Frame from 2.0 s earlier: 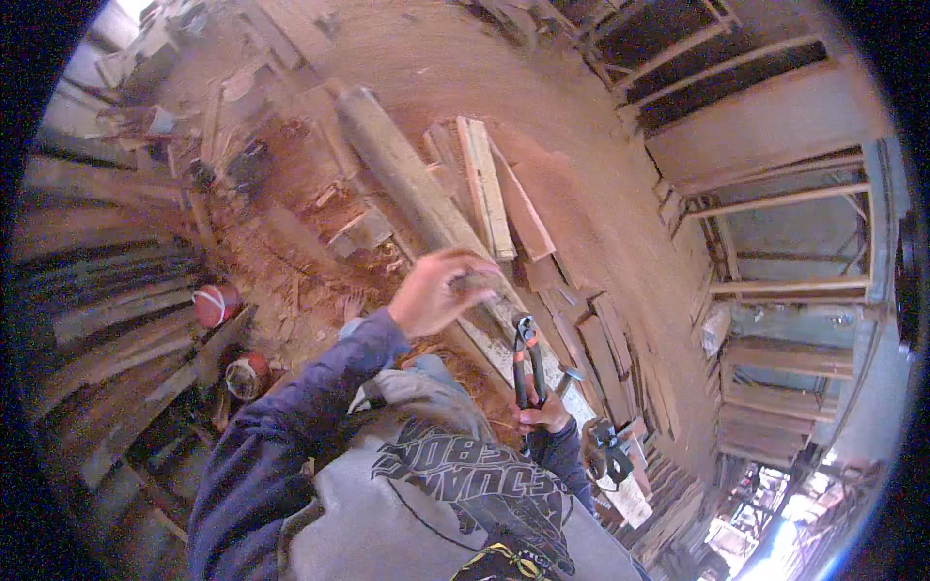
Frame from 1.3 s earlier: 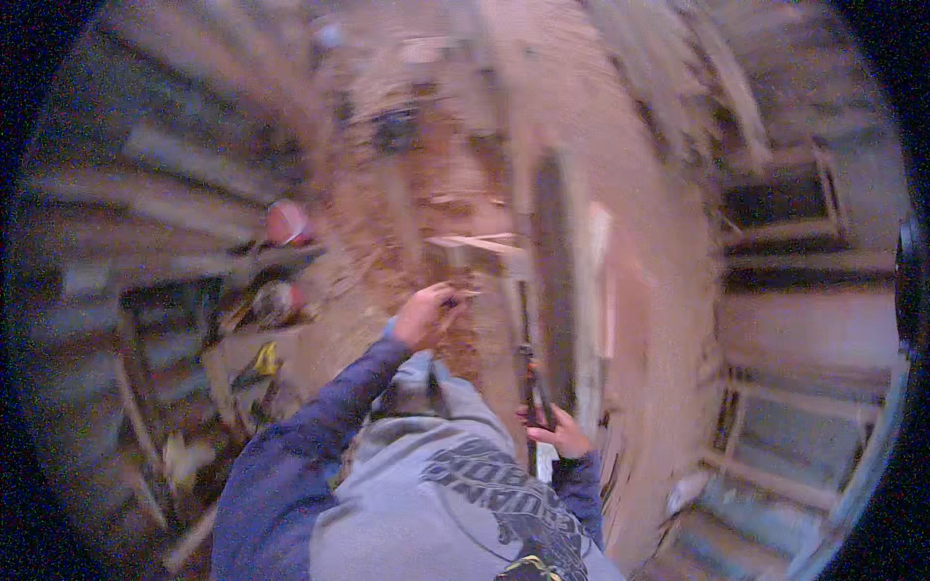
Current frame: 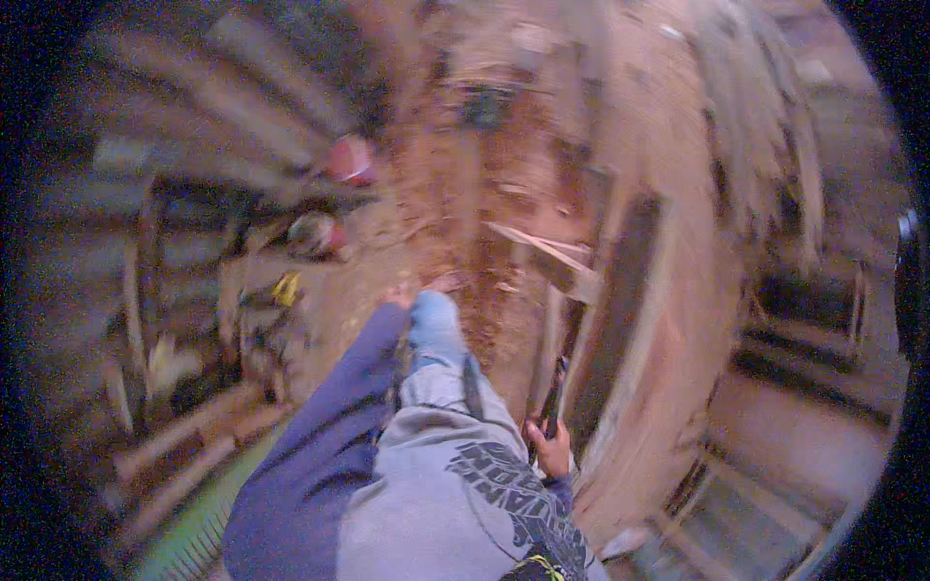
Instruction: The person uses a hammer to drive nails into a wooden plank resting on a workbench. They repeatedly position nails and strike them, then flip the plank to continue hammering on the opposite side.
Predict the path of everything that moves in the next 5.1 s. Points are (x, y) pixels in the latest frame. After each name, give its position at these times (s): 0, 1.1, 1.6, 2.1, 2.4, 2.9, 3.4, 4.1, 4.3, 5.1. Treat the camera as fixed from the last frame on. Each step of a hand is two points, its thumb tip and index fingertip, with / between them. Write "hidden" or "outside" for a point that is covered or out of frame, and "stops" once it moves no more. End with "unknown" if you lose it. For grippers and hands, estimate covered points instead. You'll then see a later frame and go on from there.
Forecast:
black and orange pincers: (555, 397) (556, 461) stops
steel-headed hammer: hidden (538, 488) (549, 503) (581, 452) (573, 457) (585, 437) (564, 459) (585, 442) (568, 448) (556, 447)
small metal nail punch: hidden hidden hidden hidden hidden hidden (591, 339) (584, 320) (598, 360) (622, 366)
left hand: (407, 287)/(399, 288) (611, 293)/(595, 270) (599, 241)/(588, 240) (587, 279)/(589, 254) (615, 308)/(635, 277) (619, 316)/(632, 291) (613, 383)/(611, 371) (587, 328)/(586, 323) (602, 374)/(608, 357) (620, 376)/(628, 366)
right hand: (530, 426)/(538, 420) (516, 486)/(523, 497) (518, 514)/(525, 513) (568, 478)/(573, 467) (555, 487)/(558, 477) (571, 465)/(575, 456) (548, 488)/(549, 481) (570, 467)/(573, 463) (546, 471)/(551, 469) (531, 462)/(525, 456)

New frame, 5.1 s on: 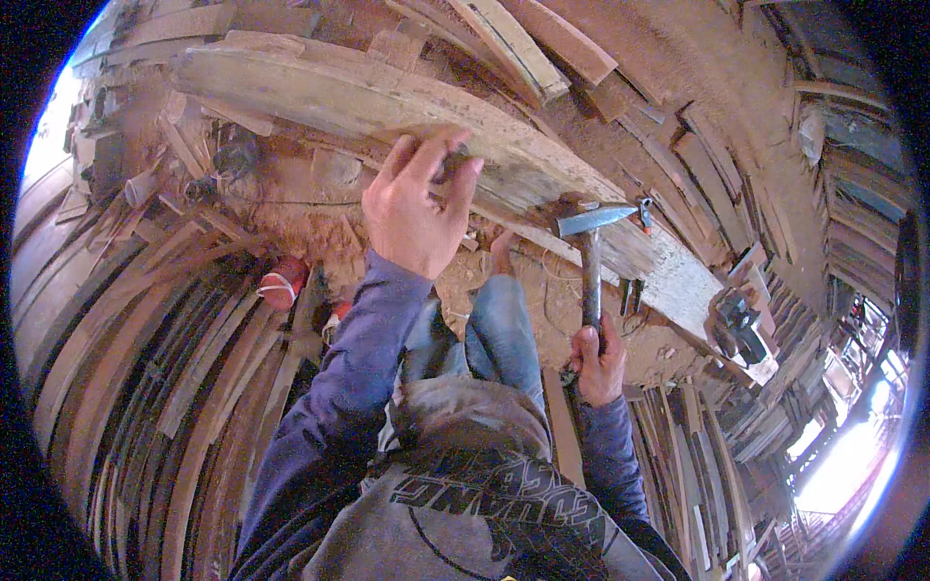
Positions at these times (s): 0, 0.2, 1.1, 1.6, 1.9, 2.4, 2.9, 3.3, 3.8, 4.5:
steel-headed hammer: (591, 276) (592, 277) (590, 260) (589, 258) (594, 257) (670, 267) (681, 274) (771, 305) (802, 358) (805, 404)
small metal nail punch: (452, 154) (493, 209) (439, 118) (466, 114) (488, 106) (501, 105) (518, 127) (522, 126) stops
left hand: (475, 162)/(461, 137) (491, 213)/(495, 188) (457, 129)/(470, 116) (471, 132)/(479, 129) (482, 127)/(491, 123) (495, 130)/(503, 123) (504, 141)/(514, 131) (495, 143)/(519, 131) (513, 146)/(515, 135) (509, 147)/(520, 129)
right hand: (585, 327)/(582, 313) (584, 328)/(584, 313) (585, 317)/(580, 302) (583, 312)/(579, 301) (584, 315)/(587, 310) (634, 346)/(649, 319) (648, 386)/(692, 338) (685, 413)/(719, 352) (679, 420)/(727, 336) (728, 467)/(755, 376)

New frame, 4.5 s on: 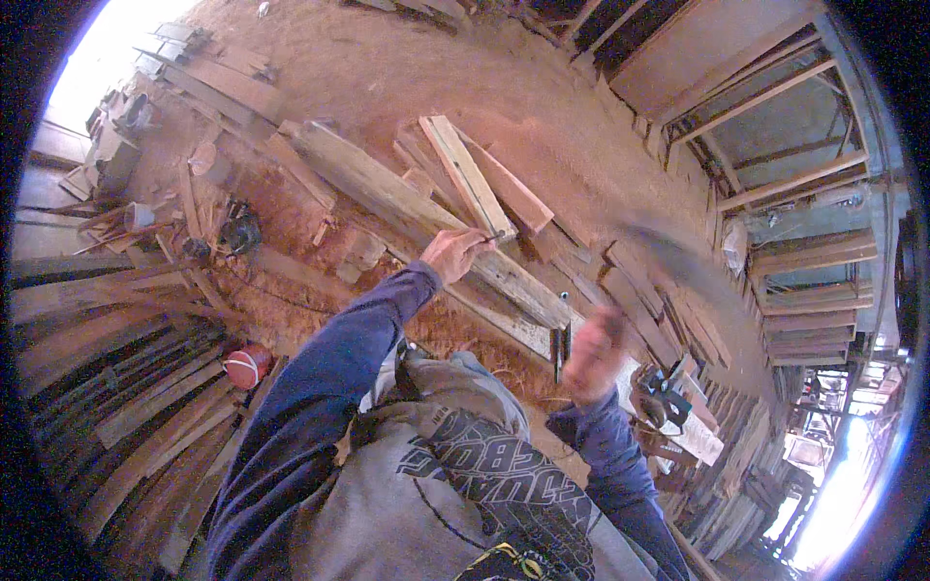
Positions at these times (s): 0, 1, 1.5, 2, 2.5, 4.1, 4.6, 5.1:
steel-headed hammer: (639, 290) (536, 257) (534, 261) (536, 263) (542, 260) (564, 323) (533, 321) (545, 320)
thick weathered wooden plank: (426, 218) (434, 218) (454, 227) (446, 221) (428, 211) stops
small metal nail punch: (493, 238) (481, 232) (467, 221) (505, 265) (487, 230) (491, 249) (500, 252) (505, 252)
left hand: (482, 248)/(489, 239) (486, 238)/(479, 236) (469, 199)/(462, 214) (490, 261)/(487, 260) (485, 229)/(491, 226) (495, 261)/(493, 253) (497, 257)/(502, 259) (498, 260)/(504, 262)
right hand: (611, 325)/(612, 298) (514, 284)/(531, 288) (511, 285)/(531, 291) (513, 287)/(534, 292) (512, 290)/(533, 295) (526, 361)/(534, 351) (504, 354)/(517, 354) (519, 362)/(533, 363)

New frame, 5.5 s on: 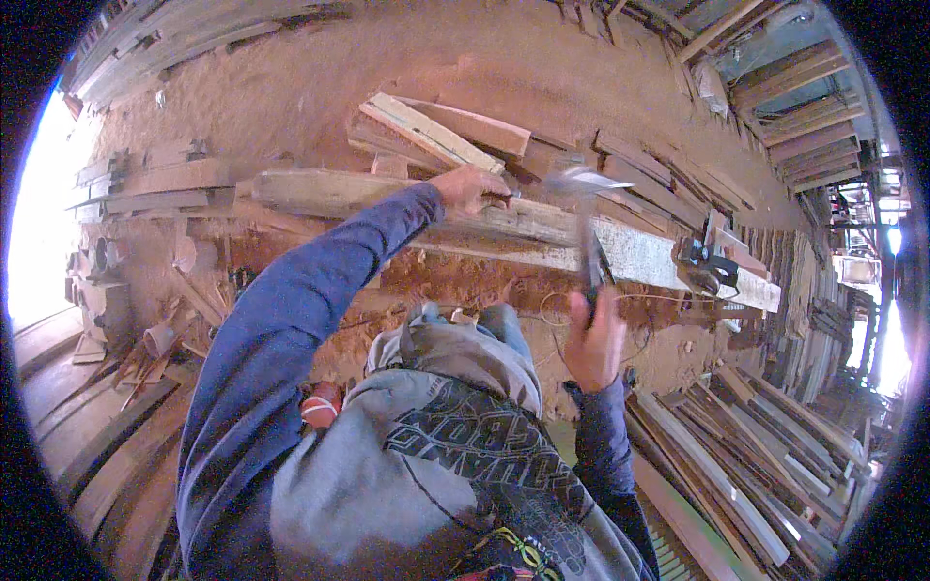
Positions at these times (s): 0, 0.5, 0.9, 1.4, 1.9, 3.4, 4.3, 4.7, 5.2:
black and orange pincers: (602, 261) (602, 261) (602, 261) (602, 261) (602, 261) (602, 261) (602, 261) (594, 235) (564, 232)
steel-headed hammer: (587, 247) (711, 319) (665, 284) (636, 244) (607, 211) (637, 253) (645, 275) stops
thick weathered wooden plank: (404, 195) (404, 195) (404, 195) (404, 195) (429, 191) (434, 215) (436, 217) (426, 225) (412, 227)
left hand: (497, 207)/(507, 203) (495, 205)/(503, 202) (494, 208)/(510, 202) (529, 198)/(520, 207) (533, 193)/(527, 209) (476, 223)/(471, 219) (465, 213)/(455, 205) (442, 214)/(421, 198) (399, 234)/(411, 192)
right hand: (575, 297)/(592, 290) (636, 322)/(633, 297) (578, 292)/(592, 286) (609, 260)/(613, 269) (576, 224)/(587, 230) (632, 270)/(638, 273) (608, 290)/(616, 274) (600, 282)/(603, 267) (588, 330)/(583, 303)

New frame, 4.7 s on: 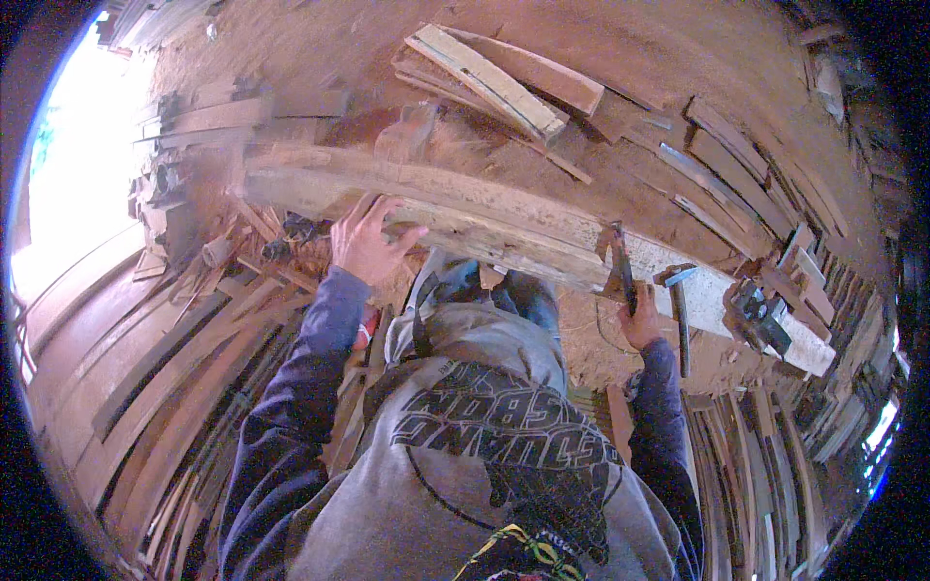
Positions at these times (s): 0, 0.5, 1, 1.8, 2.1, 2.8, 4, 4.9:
black and orange pincers: (620, 267) (521, 333) (398, 334) (394, 318) (405, 320) (387, 306) (484, 304) (583, 354)
thick weathered wooden plank: (421, 221) (398, 220) (389, 233) (402, 237) (401, 236) (401, 234) (405, 212) (416, 193)
left hand: (421, 229)/(399, 208) (387, 233)/(400, 189) (385, 246)/(390, 232) (386, 254)/(393, 237) (384, 251)/(390, 239) (382, 243)/(389, 230) (381, 224)/(399, 185) (371, 186)/(397, 178)
right hand: (628, 304)/(635, 288) (540, 405)/(549, 373) (447, 413)/(444, 363) (451, 385)/(443, 335) (462, 371)/(453, 333) (448, 337)/(434, 336) (518, 365)/(522, 322) (593, 358)/(594, 342)

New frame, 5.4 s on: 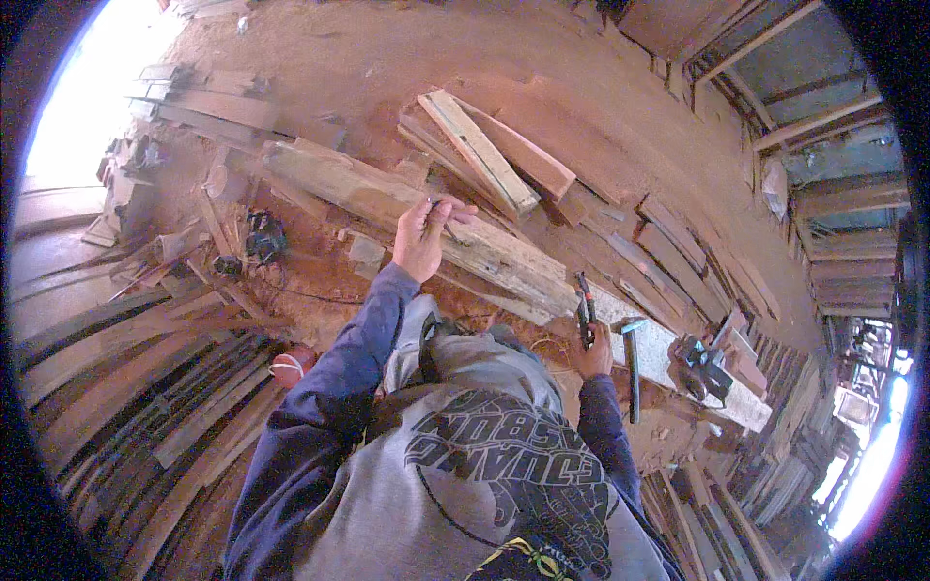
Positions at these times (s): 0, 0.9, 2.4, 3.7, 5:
steel-headed hammer: (634, 366) (633, 347) (549, 233) (523, 239) (534, 245)
small metal nail punch: (443, 218) (456, 224) (473, 224) (477, 221) hidden
left hand: (449, 203)/(459, 206) (458, 239)/(474, 233) (471, 238)/(479, 234) (473, 236)/(484, 227) (445, 233)/(439, 227)
right hand: (576, 338)/(589, 328) (627, 365)/(636, 367) (562, 290)/(579, 261) (545, 286)/(562, 261) (496, 287)/(532, 273)

